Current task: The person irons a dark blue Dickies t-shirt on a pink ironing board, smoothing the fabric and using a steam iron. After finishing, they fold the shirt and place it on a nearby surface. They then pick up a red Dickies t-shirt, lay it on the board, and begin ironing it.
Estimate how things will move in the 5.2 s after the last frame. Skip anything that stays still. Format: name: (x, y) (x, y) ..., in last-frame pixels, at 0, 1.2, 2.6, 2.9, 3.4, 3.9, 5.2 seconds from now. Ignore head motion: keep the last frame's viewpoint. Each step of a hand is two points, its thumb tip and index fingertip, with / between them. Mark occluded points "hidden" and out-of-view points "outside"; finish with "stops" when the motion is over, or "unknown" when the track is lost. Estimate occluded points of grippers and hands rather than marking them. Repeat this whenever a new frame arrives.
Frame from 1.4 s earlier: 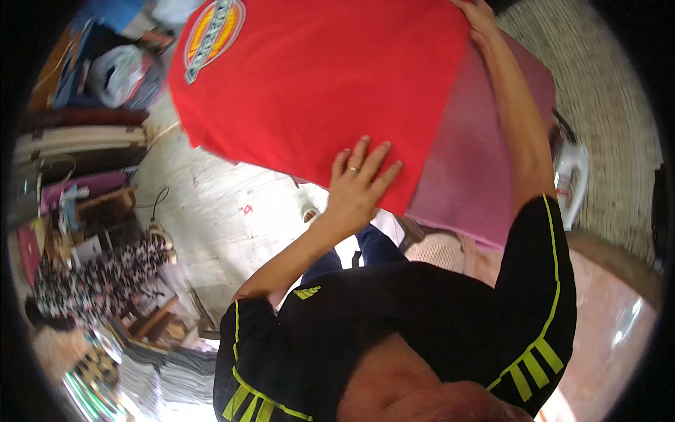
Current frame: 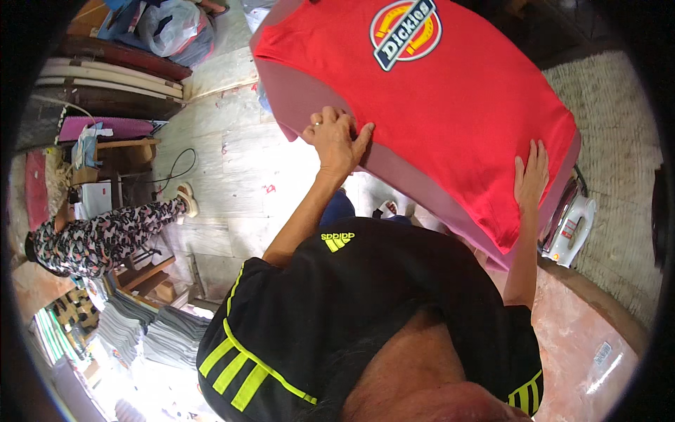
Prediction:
red Dickies sleeveless shirt: (443, 95) (430, 106) (430, 106) (433, 117) (465, 99) (453, 96) (441, 98)
left hand: (372, 129)/(352, 128) (461, 119)/(473, 89) (452, 223)/(474, 207) (396, 164)/(410, 158) (391, 140)/(394, 113) (278, 37)/(252, 38) outside
right hand: (519, 157)/(534, 140) (477, 118)/(496, 101) (549, 235)/(564, 229) (485, 251)/(491, 242) (482, 200)/(486, 193) (364, 154)/(364, 134) (498, 126)/(519, 109)

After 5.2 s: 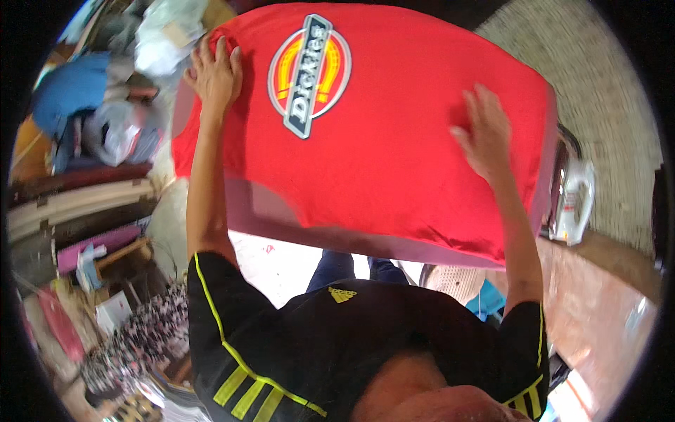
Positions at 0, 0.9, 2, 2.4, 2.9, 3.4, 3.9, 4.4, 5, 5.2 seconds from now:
white clothes iron: (571, 200) (563, 208) (498, 103) (486, 196) (521, 112) (540, 158) (533, 165) (509, 221) (452, 198) (431, 207)
left hand: (246, 55)/(228, 35) (472, 277)/(501, 256) (437, 224)/(434, 178) (428, 203)/(421, 163) (434, 226)/(440, 183) (461, 238)/(478, 191) (464, 226)/(473, 179) (428, 214)/(411, 175) (337, 215)/(303, 196) (304, 196)/(281, 199)
right hand: (455, 121)/(471, 90) (579, 185)/(581, 180) (501, 54)/(509, 61) (495, 174)/(503, 167) (536, 77)/(536, 91) (557, 133)/(559, 140) (556, 123)/(559, 121) (524, 195)/(520, 185) (452, 170)/(457, 165) (424, 183)/(434, 173)

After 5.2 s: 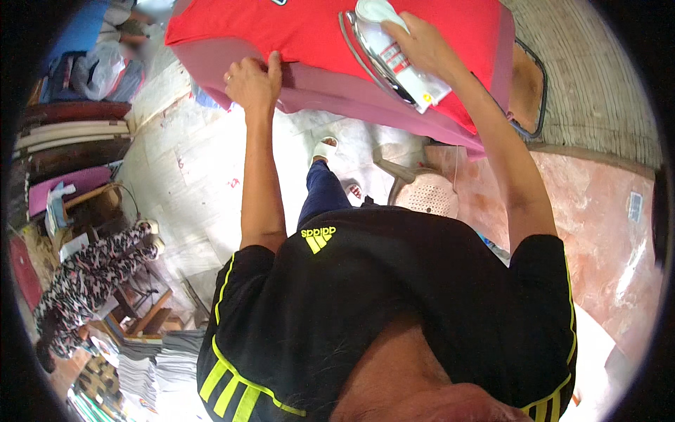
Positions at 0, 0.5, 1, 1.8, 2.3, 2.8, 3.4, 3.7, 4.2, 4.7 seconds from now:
red Dickies sleeveless shirt: (332, 21) (371, 14) (358, 4) outside outside outside (351, 8) stops
white clothes iron: (392, 57) (340, 61) (317, 60) (315, 41) (302, 43) (239, 27) (191, 21) (220, 19) (319, 59) (330, 30)
left hand: (276, 55)/(255, 63) (271, 54)/(262, 61) (233, 43)/(224, 47) (186, 28)/(185, 35) (185, 26)/(181, 35) (186, 28)/(188, 35) (173, 40)/(179, 40) (161, 33)/(174, 25) (241, 14)/(216, 5) (288, 13)/outside
right hand: (383, 25)/(395, 32) (318, 30)/(338, 37) (297, 35)/(319, 34) (315, 23)/(331, 25) (301, 19)/(320, 27) (236, 17)/(254, 17) (187, 12)/(204, 10) (215, 9)/(230, 9) (324, 48)/(342, 51) (335, 17)/(353, 22)

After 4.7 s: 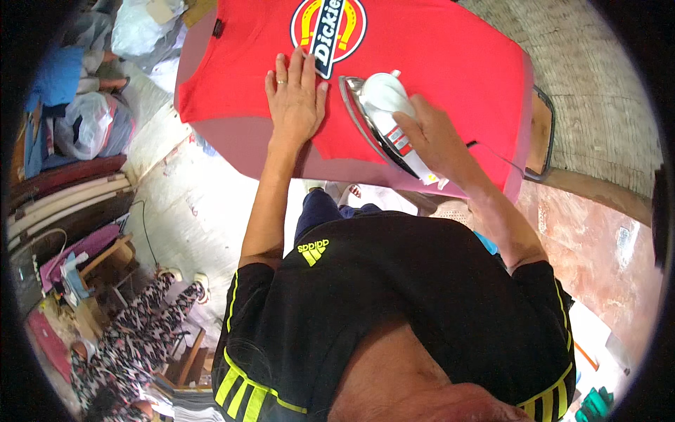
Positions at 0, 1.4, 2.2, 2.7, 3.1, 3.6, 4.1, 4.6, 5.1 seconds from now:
white clothes iron: (388, 127) (464, 53) (475, 97) (499, 132) (485, 143) (488, 159) (461, 85) (460, 33) (525, 89)
left hand: (324, 84)/(309, 57) (399, 112)/(398, 68) (411, 185)/(428, 171) (367, 143)/(368, 100) (362, 146)/(361, 100) (357, 148)/(357, 103) (354, 157)/(357, 108) (386, 102)/(377, 67) (403, 94)/(393, 51)
right hand: (395, 115)/(407, 113) (483, 35)/(481, 47) (486, 69)/(485, 70) (508, 114)/(518, 111) (502, 125)/(518, 117) (495, 161)/(505, 159) (463, 82)/(468, 82) (455, 10)/(457, 13) (537, 51)/(540, 57)

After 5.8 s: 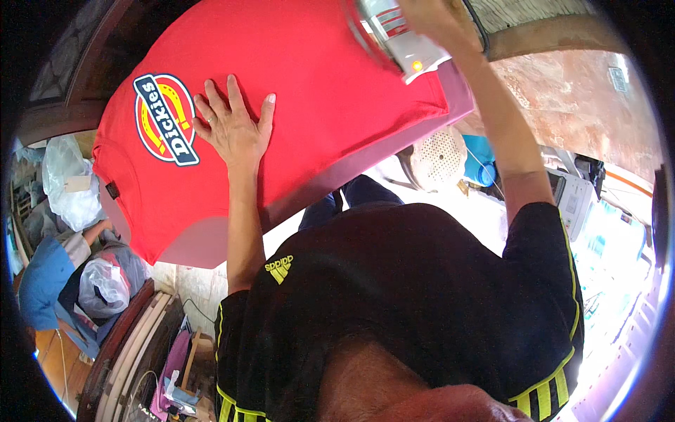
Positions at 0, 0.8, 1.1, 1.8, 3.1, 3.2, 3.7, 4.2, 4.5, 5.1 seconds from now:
red Dickies sleeveless shirt: (258, 100) (258, 100) (258, 100) (258, 100) (259, 99) (260, 98) (262, 98) (264, 84) (256, 98) (245, 87)
white clothes iron: (395, 32) (474, 68) (462, 25) (459, 24) (465, 18) stops
left hand: (273, 98)/(229, 76) (314, 130)/(282, 104) (339, 62)/(329, 41) (398, 32)/(405, 20) (371, 89)/(355, 61) (374, 93)/(359, 66) (387, 141)/(377, 104) (243, 192)/(215, 184) (182, 245)/(167, 233) (160, 258)/(155, 249)
right hand: outside (484, 47)/(484, 44) (466, 6)/(466, 5) outside (435, 123)/(412, 111) (436, 124)/(412, 111) (438, 121)/(414, 106) (462, 114)/(449, 102) (456, 120)/(455, 98) (465, 108)/(458, 100)

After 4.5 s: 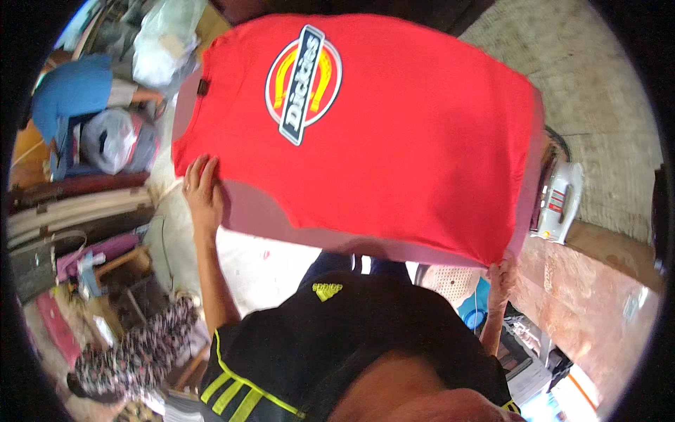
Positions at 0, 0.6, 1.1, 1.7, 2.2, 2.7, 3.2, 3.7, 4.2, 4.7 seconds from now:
red Dickies sleeveless shirt: (369, 127) (372, 124) (363, 195) (366, 170) (347, 155) (346, 151) (348, 157) (350, 146) (360, 150) (364, 152)
left hand: (217, 179)/(215, 159) (189, 171)/(193, 161) (195, 231)/(195, 220) (226, 80)/(222, 64) (205, 72)/(205, 73) (197, 69)/(199, 71) (210, 77)/(207, 62) (193, 113)/(190, 111) (220, 78)/(209, 85) (234, 64)/(221, 58)
right hand: (492, 265)/(504, 249) (508, 263)/(509, 255) (478, 310)/(480, 305) (347, 84)/(349, 68) (248, 83)/(248, 94) (343, 52)/(339, 54) (349, 56)/(336, 50) (348, 53)/(341, 53) (347, 59)/(352, 53) (348, 54)/(354, 50)

